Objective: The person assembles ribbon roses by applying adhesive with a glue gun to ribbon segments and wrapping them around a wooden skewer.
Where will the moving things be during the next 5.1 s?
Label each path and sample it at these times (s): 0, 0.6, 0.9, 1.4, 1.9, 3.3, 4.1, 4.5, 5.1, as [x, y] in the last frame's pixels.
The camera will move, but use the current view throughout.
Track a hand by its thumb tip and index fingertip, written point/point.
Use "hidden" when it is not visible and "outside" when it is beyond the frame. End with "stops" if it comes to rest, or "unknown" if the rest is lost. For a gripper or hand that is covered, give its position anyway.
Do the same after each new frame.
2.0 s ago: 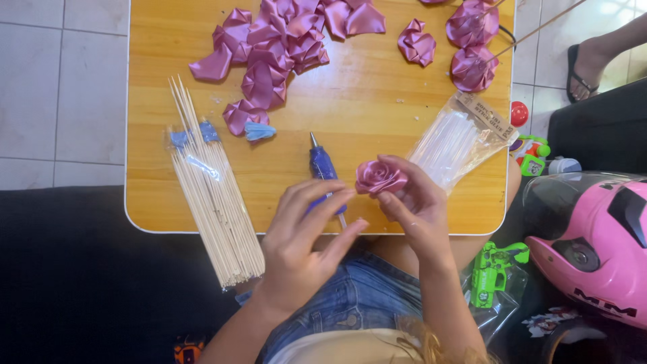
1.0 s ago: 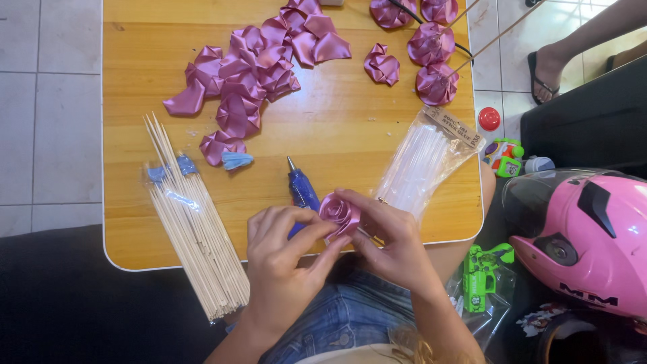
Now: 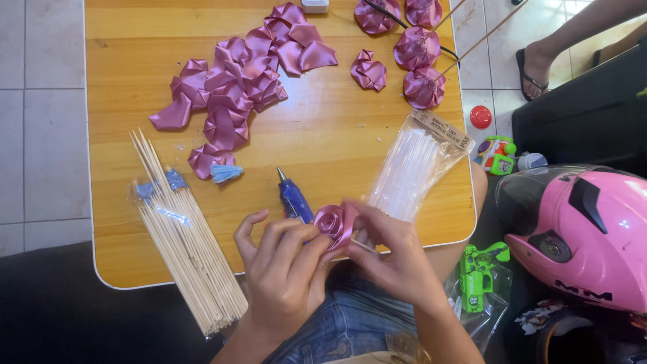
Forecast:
pink ribbon rose on a wooden skewer: [333, 226] [331, 231] [336, 231] [337, 226] [344, 218] [331, 139] stops
blue hot glue gun: [294, 201] [294, 201] [294, 201] [294, 201] [294, 201] [294, 201] [260, 215] [205, 234] [263, 247]
pink satin ribbon petal: [225, 128] [225, 128] [225, 128] [225, 128] [225, 128] [225, 128] [217, 134] [258, 148] [293, 158]
left hand: [336, 244]/[328, 246] [336, 248]/[326, 250] [342, 252]/[331, 253] [332, 239]/[328, 239] [334, 240]/[337, 233] [330, 238]/[318, 233] [270, 247]/[252, 216] [222, 235]/[228, 236] [281, 253]/[258, 258]
right hand: [342, 243]/[344, 204] [346, 249]/[341, 249] [351, 249]/[343, 249] [352, 243]/[342, 245] [352, 236]/[346, 240] [333, 236]/[326, 225] [249, 145]/[241, 142] [279, 160]/[282, 155] [317, 163]/[315, 158]

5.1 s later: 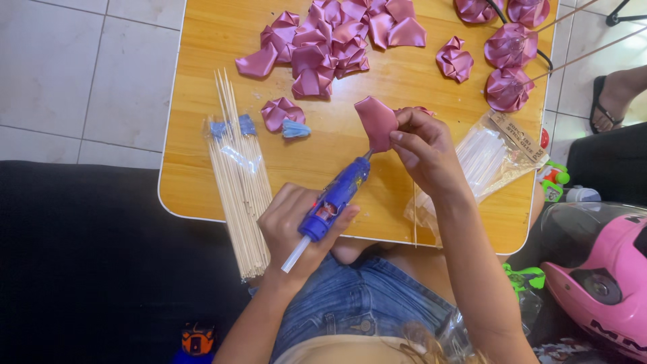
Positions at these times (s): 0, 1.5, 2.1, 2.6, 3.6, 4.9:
pink ribbon rose on a wooden skewer: [414, 111] [414, 111] [414, 111] [414, 111] [486, 94] [421, 186]
blue hot glue gun: [335, 199] [318, 169] [355, 175] [366, 168] stops
pink satin ribbon petal: [376, 122] [378, 133] [421, 146] [381, 159] [341, 175] [424, 179]
left hand: [355, 207]/[328, 209] [342, 177]/[308, 190] [352, 212]/[339, 178] [363, 171]/[360, 158] [339, 173]/[331, 154] [384, 193]/[394, 178]
right hand: [392, 135]/[391, 129] [392, 144]/[387, 139] [417, 171]/[422, 165] [367, 179]/[382, 160] [514, 70]/[476, 69] [417, 199]/[436, 181]

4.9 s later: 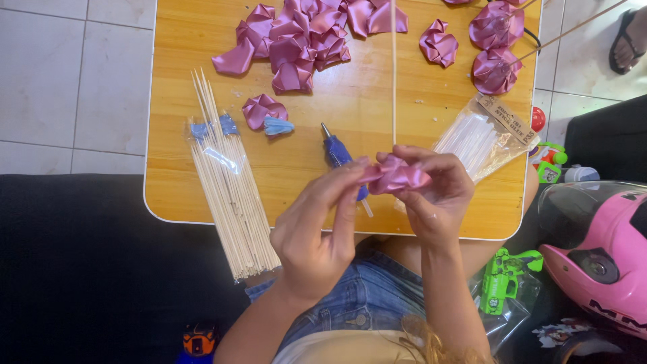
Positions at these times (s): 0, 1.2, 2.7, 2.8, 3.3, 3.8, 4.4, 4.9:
pink ribbon rose on a wooden skewer: [399, 177] [398, 190] [403, 218] [403, 220] [411, 215] [367, 181] [359, 174] [358, 176]
pink satin ribbon petal: [372, 175] [391, 189] hidden hidden hidden hidden hidden hidden
left hand: [353, 188]/[362, 172] [374, 196]/[389, 184] [393, 208]/[397, 188] [399, 209]/[403, 193] [400, 215]/[398, 171] [360, 232]/[356, 219] [364, 204]/[345, 189] [367, 193]/[358, 191]
right hand: [397, 191]/[416, 171] [393, 196]/[404, 187] [417, 210]/[405, 201] [414, 217]/[407, 201] [428, 227]/[411, 208] [390, 193]/[384, 190] [385, 191]/[383, 199] [380, 198]/[379, 190]

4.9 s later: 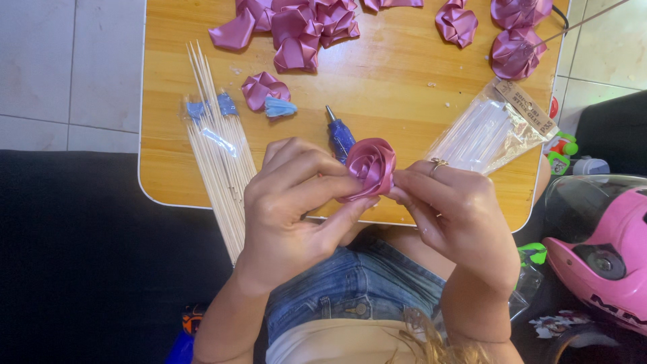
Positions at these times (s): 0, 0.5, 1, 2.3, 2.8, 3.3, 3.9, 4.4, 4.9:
pink ribbon rose on a wooden skewer: [369, 169] [367, 176] [422, 264] [462, 70] [426, 50] stops
blue hot glue gun: [340, 142] [340, 142] [340, 142] [340, 142] [344, 143] [317, 108] [319, 143] [338, 174] [326, 163]
pink satin ribbon petal: [404, 2] hidden hidden hidden hidden [417, 15] [396, 78] [398, 105] [388, 124]
left hand: [379, 189]/[370, 187] [374, 198]/[364, 198] [413, 334]/[407, 280] [330, 200]/[315, 184] [348, 189]/[334, 157] [336, 146]/[329, 147] [338, 172]/[324, 178] [358, 192]/[332, 194] [345, 180]/[320, 187]
right hand: [391, 193]/[390, 184] [381, 201]/[379, 202] [384, 243]/[393, 216] [422, 104]/[457, 86] unknown

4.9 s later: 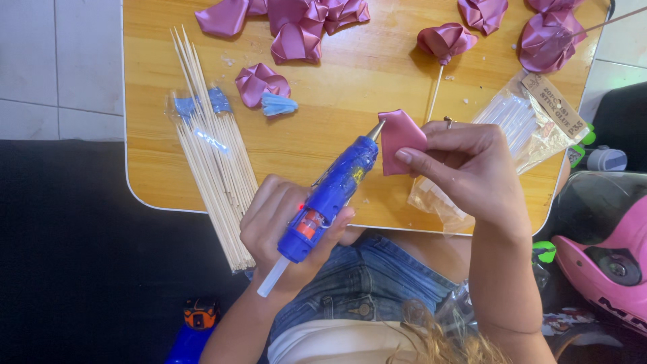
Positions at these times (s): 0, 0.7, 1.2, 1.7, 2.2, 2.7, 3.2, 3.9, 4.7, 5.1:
pink ribbon rose on a wooden skewer: [446, 42] [446, 42] [446, 42] [446, 42] [460, 58] [534, 206] [454, 265] [454, 291] [448, 284] [443, 285]
blue hot glue gun: [329, 199] [334, 188] [359, 186] stops
pink satin ribbon petal: [401, 142] [402, 160] [402, 147] [337, 160] [357, 181] [385, 190] [420, 250] [437, 281] [429, 280] [422, 273]
left hand: [350, 210]/[322, 212] [346, 195]/[322, 186] [370, 196]/[353, 165] [322, 171]/[316, 159] [341, 168]/[341, 157] [373, 184]/[370, 151] [399, 258]/[411, 238] [399, 294]/[439, 283] [420, 301]/[432, 271] [414, 298]/[427, 274]
right hand: [399, 155]/[396, 151] [408, 170]/[409, 161] [393, 167]/[398, 160] [489, 45]/[472, 48] [469, 39]/[451, 49] [521, 218]/[544, 174] [450, 286]/[465, 262] [433, 298]/[465, 261] [428, 292]/[438, 270] [425, 289]/[438, 281]

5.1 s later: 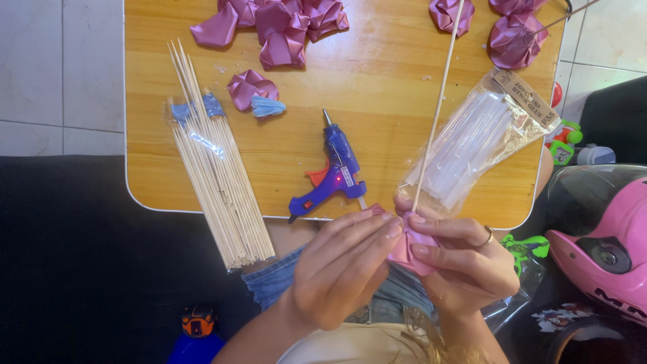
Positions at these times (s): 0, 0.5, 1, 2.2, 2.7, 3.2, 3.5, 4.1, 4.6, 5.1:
pink ribbon rose on a wooden skewer: [412, 246] [434, 217] [437, 213] [411, 244] [397, 253] [335, 212] [331, 201] [337, 195] [344, 191] [413, 228]
pink satin ribbon petal: [394, 238] [392, 219] [416, 209] hidden hidden hidden hidden hidden hidden hidden
left hand: [386, 257]/[395, 232] [391, 238]/[381, 196] [399, 221]/[398, 213] [390, 231]/[400, 220] [386, 273]/[382, 210] [347, 275]/[321, 254] [335, 236]/[318, 219] [338, 211]/[320, 203] [338, 198]/[328, 207] [387, 253]/[391, 253]
right hand: [400, 256]/[413, 248] [431, 228]/[452, 197] [442, 217]/[448, 198] [403, 246]/[423, 247] [407, 241]/[416, 231] [373, 222]/[377, 209] [358, 227]/[366, 202] [352, 201]/[362, 195] [360, 203]/[364, 195] [381, 238]/[387, 233]

